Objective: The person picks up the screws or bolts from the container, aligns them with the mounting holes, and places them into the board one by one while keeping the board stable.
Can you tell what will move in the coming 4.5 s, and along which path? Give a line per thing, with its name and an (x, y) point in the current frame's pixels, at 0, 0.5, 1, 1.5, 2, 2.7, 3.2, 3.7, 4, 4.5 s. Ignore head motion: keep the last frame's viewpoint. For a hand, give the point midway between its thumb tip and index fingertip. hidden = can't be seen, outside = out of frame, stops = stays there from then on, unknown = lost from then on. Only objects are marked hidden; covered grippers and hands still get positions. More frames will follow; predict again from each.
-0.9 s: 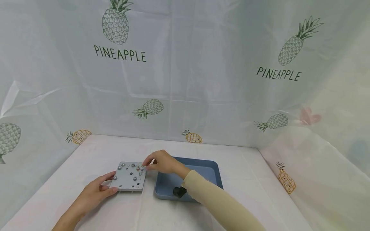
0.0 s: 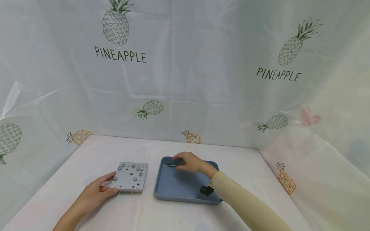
small silver screw: (171, 166) (171, 166) (172, 169) (163, 176) (161, 177) (164, 178) (166, 180) (166, 180) (166, 179) (167, 174)
right hand: (174, 166) (176, 171) (175, 174) (170, 177) (165, 178) (164, 182) (166, 183) (166, 183) (166, 182) (167, 176)

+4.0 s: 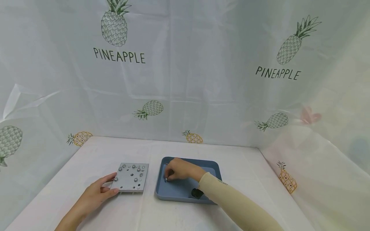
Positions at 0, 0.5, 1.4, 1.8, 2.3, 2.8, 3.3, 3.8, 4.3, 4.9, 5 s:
small silver screw: (166, 179) (167, 174) (160, 170) (150, 174) (142, 178) (139, 181) stops
right hand: (166, 182) (167, 176) (159, 173) (148, 176) (140, 181) (137, 183) (137, 186) (140, 182) (162, 163) (172, 165) (172, 166)

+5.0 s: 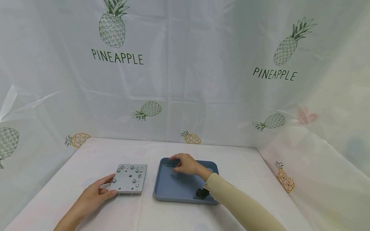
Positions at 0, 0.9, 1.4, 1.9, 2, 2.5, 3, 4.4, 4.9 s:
small silver screw: (168, 165) (170, 167) (170, 169) (171, 170) (171, 170) (171, 170) (172, 170) (151, 173) (140, 178)
right hand: (171, 167) (171, 172) (171, 173) (174, 174) (173, 175) (174, 172) (174, 170) (149, 176) (139, 181)

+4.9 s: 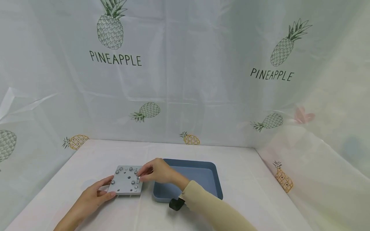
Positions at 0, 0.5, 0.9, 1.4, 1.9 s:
small silver screw: (139, 179) (133, 185) (131, 187) (131, 189) (132, 190)
right hand: (138, 182) (130, 187) (129, 189) (127, 191) (137, 185)

